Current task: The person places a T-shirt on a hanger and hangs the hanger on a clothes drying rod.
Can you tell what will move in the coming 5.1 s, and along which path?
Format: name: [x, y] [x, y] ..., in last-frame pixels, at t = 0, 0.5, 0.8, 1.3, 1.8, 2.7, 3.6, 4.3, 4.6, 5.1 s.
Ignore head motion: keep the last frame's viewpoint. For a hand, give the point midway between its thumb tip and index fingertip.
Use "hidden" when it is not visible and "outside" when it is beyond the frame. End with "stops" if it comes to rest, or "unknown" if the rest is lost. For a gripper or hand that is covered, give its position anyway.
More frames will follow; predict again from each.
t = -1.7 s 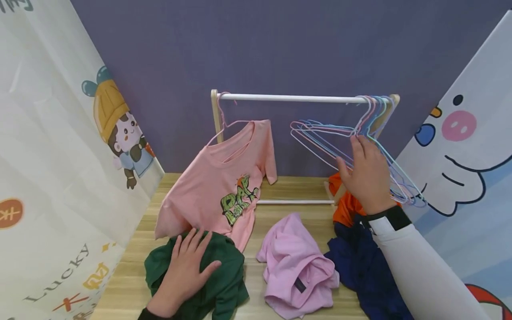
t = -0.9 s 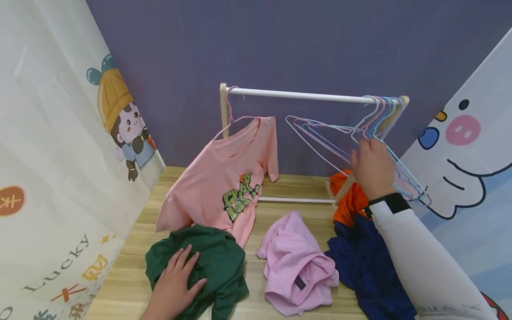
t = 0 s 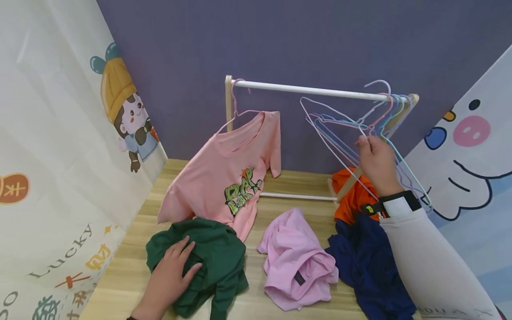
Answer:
dark green T-shirt: [206, 262] [206, 262] [206, 262] [206, 262] [210, 257] [263, 226] [251, 240] [248, 244] stops
white wire hanger: [352, 147] [344, 171] [334, 207] [332, 229] [334, 230] [352, 224] [340, 232] [337, 232] [334, 230] [320, 220]
left hand: [197, 256] [163, 251] [161, 257] [155, 239] [179, 240] [276, 158] [264, 177] [267, 188] [268, 194] [273, 197]
right hand: [363, 140] [359, 172] [350, 210] [343, 240] [346, 238] [364, 228] [357, 236] [353, 236] [348, 231] [332, 219]

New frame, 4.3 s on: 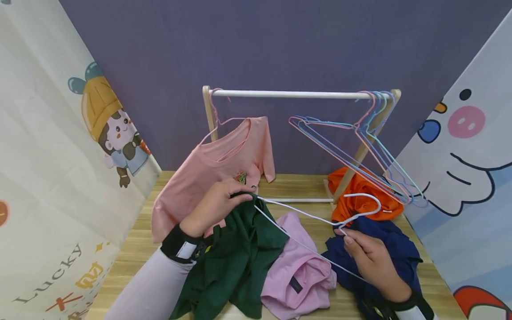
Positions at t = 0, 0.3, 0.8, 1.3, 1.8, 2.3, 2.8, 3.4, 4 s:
dark green T-shirt: [232, 258] [232, 260] [233, 260] [237, 258] [239, 260] [240, 255] [235, 238] [236, 237] [245, 236]
white wire hanger: [326, 238] [323, 236] [307, 227] [291, 220] [277, 222] [276, 207] [268, 178] [256, 177] [246, 183]
left hand: [255, 196] [256, 201] [261, 205] [270, 204] [276, 208] [272, 194] [263, 163] [248, 163] [234, 167]
right hand: [345, 240] [341, 235] [323, 224] [303, 212] [289, 212] [288, 225] [277, 239] [279, 230] [317, 205]

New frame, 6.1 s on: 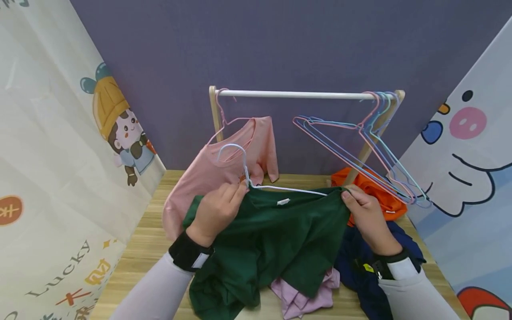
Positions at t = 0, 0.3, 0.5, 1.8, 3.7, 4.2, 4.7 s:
dark green T-shirt: [268, 242] [268, 245] [269, 247] [270, 249] [306, 219] [269, 216] [245, 223]
white wire hanger: [256, 199] [263, 198] [269, 199] [292, 193] [326, 155] [284, 144] [256, 122]
salmon printed T-shirt: [216, 169] [216, 169] [216, 169] [216, 169] [225, 184] [223, 186] [216, 187]
left hand: [245, 186] [257, 189] [265, 191] [246, 193] [197, 162] [204, 167] [203, 166]
right hand: [342, 195] [332, 190] [318, 191] [324, 193] [357, 191] [296, 181] [251, 153]

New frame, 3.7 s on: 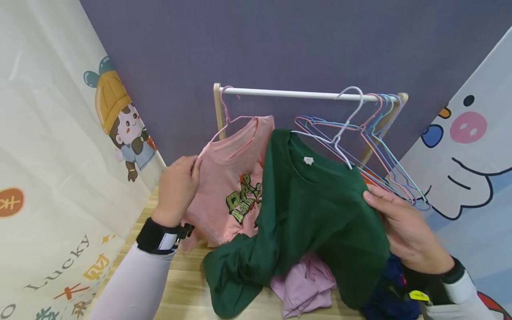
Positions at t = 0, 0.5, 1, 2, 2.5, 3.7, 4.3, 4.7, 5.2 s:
dark green T-shirt: [308, 218] [272, 215] [248, 221] [241, 222] [243, 215] stops
white wire hanger: [330, 156] [290, 143] [263, 120] [245, 134] stops
pink wire hanger: [358, 152] [358, 152] [358, 152] [358, 152] [358, 152] [347, 150] [351, 146] [352, 168] [340, 216]
salmon printed T-shirt: [228, 182] [226, 184] [219, 185] [214, 185] stops
left hand: [200, 159] [207, 165] [207, 163] [209, 163] [207, 165] [208, 167] [208, 165] [203, 165] [200, 168]
right hand: [360, 192] [300, 180] [255, 151] [230, 171] [265, 164] [366, 151] [367, 147] [372, 177] [358, 227]

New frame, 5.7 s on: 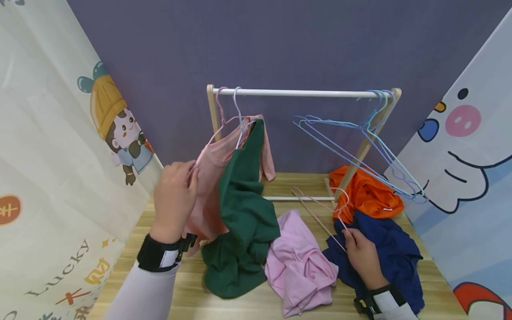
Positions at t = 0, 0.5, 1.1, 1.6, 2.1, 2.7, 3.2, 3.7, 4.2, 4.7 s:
lilac-pink T-shirt: [299, 263] [299, 263] [305, 273] [306, 267] [292, 257] [290, 260] [284, 256] [289, 254] [288, 254] [277, 248]
pink wire hanger: [331, 224] [330, 224] [330, 225] [331, 225] [330, 225] [330, 226] [330, 225] [329, 225] [330, 224] [345, 227]
left hand: [198, 166] [288, 223] [308, 257] [299, 243] [291, 209] [283, 201] [281, 213] [274, 254] [266, 222] [258, 204]
right hand: [349, 233] [346, 236] [347, 237] [346, 237] [346, 238] [347, 238] [345, 238] [345, 239] [347, 235] [372, 235]

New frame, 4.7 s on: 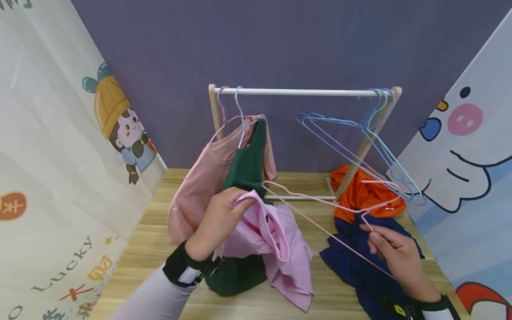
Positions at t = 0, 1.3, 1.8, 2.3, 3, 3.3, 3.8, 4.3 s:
lilac-pink T-shirt: [274, 242] [282, 258] [277, 261] [276, 255] [277, 247] [277, 247] [280, 242] [291, 239]
pink wire hanger: [346, 226] [337, 249] [299, 248] [294, 229] [286, 203] [283, 203] [276, 208] [278, 215]
left hand: [258, 201] [278, 240] [297, 242] [294, 222] [282, 196] [280, 195] [273, 199] [274, 211]
right hand: [372, 233] [363, 253] [323, 251] [321, 225] [300, 248] [304, 245] [328, 229] [360, 216]

